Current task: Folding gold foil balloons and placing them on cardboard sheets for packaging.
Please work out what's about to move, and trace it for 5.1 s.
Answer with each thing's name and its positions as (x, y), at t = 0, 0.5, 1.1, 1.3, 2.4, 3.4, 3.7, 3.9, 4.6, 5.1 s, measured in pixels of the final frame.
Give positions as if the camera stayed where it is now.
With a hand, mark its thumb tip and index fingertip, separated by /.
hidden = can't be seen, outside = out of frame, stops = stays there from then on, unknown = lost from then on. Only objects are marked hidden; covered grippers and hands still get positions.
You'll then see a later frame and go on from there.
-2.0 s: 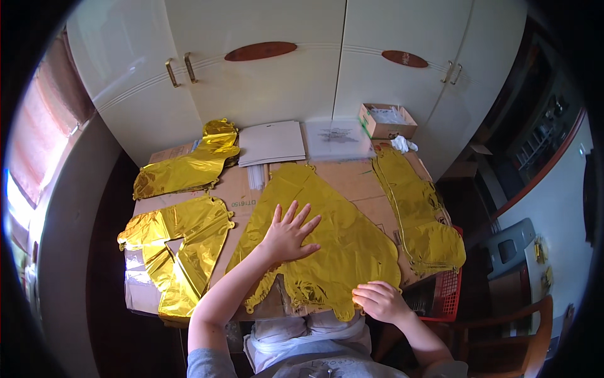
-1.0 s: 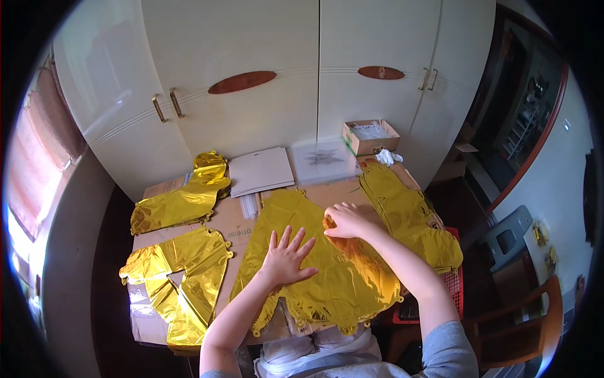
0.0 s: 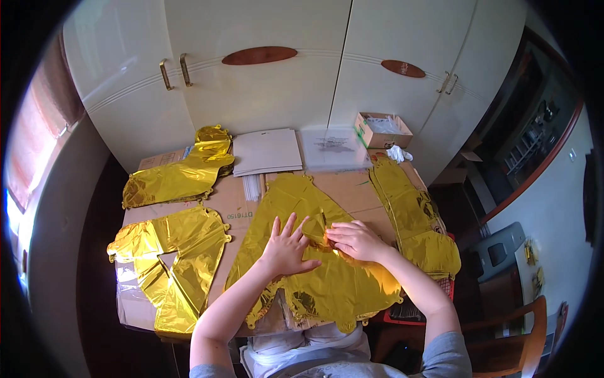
left hand: (319, 263)/(307, 232) (318, 263)/(303, 231) (318, 251)/(321, 226) (325, 251)/(327, 237) (325, 251)/(330, 227) (329, 254)/(330, 226) (328, 270)/(331, 226) (325, 273)/(331, 227) unknown
right hand: (336, 245)/(329, 236) (326, 251)/(320, 220) (328, 255)/(317, 212) (328, 255)/(316, 211) (398, 303)/(405, 299) (315, 326)/(316, 322) (314, 326)/(316, 323) (314, 328)/(314, 323) (343, 295)/(342, 278) (343, 308)/(340, 268)

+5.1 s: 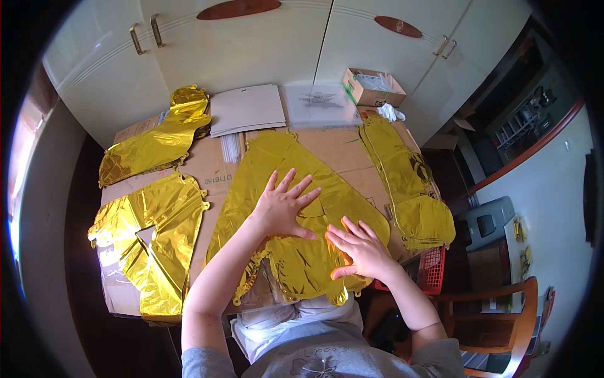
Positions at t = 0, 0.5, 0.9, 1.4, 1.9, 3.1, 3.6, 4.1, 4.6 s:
right hand: (334, 278)/(330, 233) (341, 290)/(327, 235) (340, 291)/(322, 248) (334, 270)/(328, 244) (338, 289)/(333, 243) (336, 291)/(336, 283) (336, 272)/(333, 252) (337, 272)/(326, 233) (335, 273)/(324, 232)

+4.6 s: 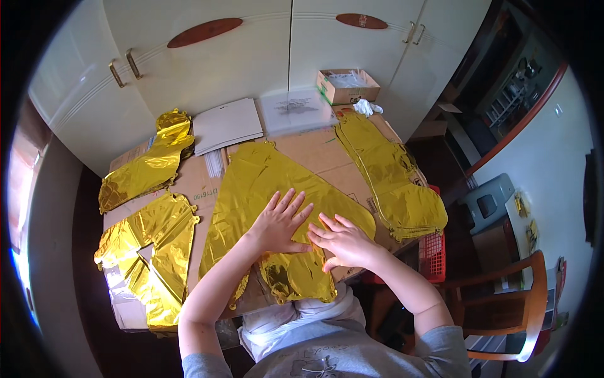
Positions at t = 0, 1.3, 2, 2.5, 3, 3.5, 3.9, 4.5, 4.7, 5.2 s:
gold foil letter A balloon: (285, 223) (287, 221) (286, 222) (279, 216) (276, 224) (283, 222) (270, 218) (266, 223) stops
right hand: (326, 271)/(311, 233) (330, 285)/(314, 247) (337, 288)/(335, 287) (324, 234)/(320, 211) (327, 234)/(326, 207) (351, 234)/(356, 202) (285, 256)/(288, 238) (302, 217)/(299, 201) (298, 227)/(294, 205) (307, 244)/(300, 208)

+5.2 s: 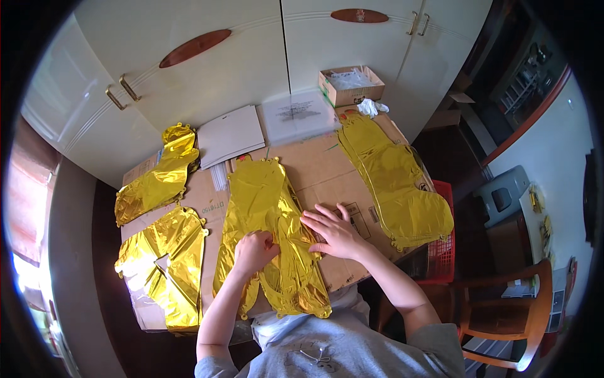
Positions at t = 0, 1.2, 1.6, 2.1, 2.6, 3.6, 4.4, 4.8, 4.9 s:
left hand: (276, 248)/(268, 245) (290, 180)/(284, 180) (288, 182)/(282, 180) (298, 195)/(292, 175) (308, 215)/(291, 181) unknown
right hand: (310, 251)/(304, 217) (318, 260)/(305, 224) (318, 261)/(305, 227) (317, 261)/(306, 231) (317, 261)/(307, 232) (322, 245)/(316, 237) (324, 259)/(316, 251) stops

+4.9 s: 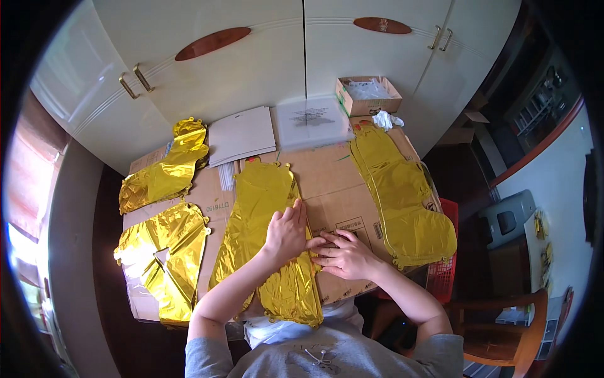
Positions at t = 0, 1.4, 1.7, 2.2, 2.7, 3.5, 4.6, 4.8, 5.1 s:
gold foil letter A balloon: (270, 240) (275, 242) (275, 241) (274, 242) (274, 246) (271, 250) (280, 248) stops
left hand: (322, 241)/(302, 204) (310, 202)/(288, 171) (265, 232)/(245, 204) (270, 253)/(252, 225) (282, 260)/(257, 228) (278, 317)/(266, 293) (293, 295)/(275, 266) (293, 292)/(275, 263) (231, 289)/(207, 279)
right hand: (324, 270)/(316, 261) (331, 272)/(323, 263) (303, 233)/(304, 203) (297, 232)/(302, 200) (296, 234)/(302, 199) (295, 235)/(299, 200) (302, 238)/(302, 204) stops

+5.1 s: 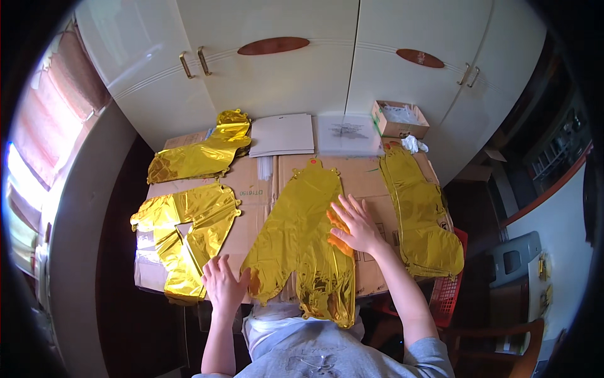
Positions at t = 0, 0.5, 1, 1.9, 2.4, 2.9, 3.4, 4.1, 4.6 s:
gold foil letter A balloon: (308, 241) (308, 241) (314, 238) (323, 238) stops
left hand: (248, 272)/(226, 257) (259, 285)/(250, 282) (324, 280)/(317, 276) (297, 231)/(289, 201) (288, 246)/(274, 217) (295, 249)/(282, 224) (320, 265)/(304, 231) (317, 274)/(309, 240) (296, 236)/(295, 208)
right hand: (329, 232)/(332, 203) (313, 242)/(311, 219) (315, 236)/(318, 224) (322, 247)/(318, 247) (324, 235)/(313, 222) (308, 230)/(302, 226) (310, 223)/(303, 215) (320, 255)/(315, 245) (321, 252)/(320, 248)

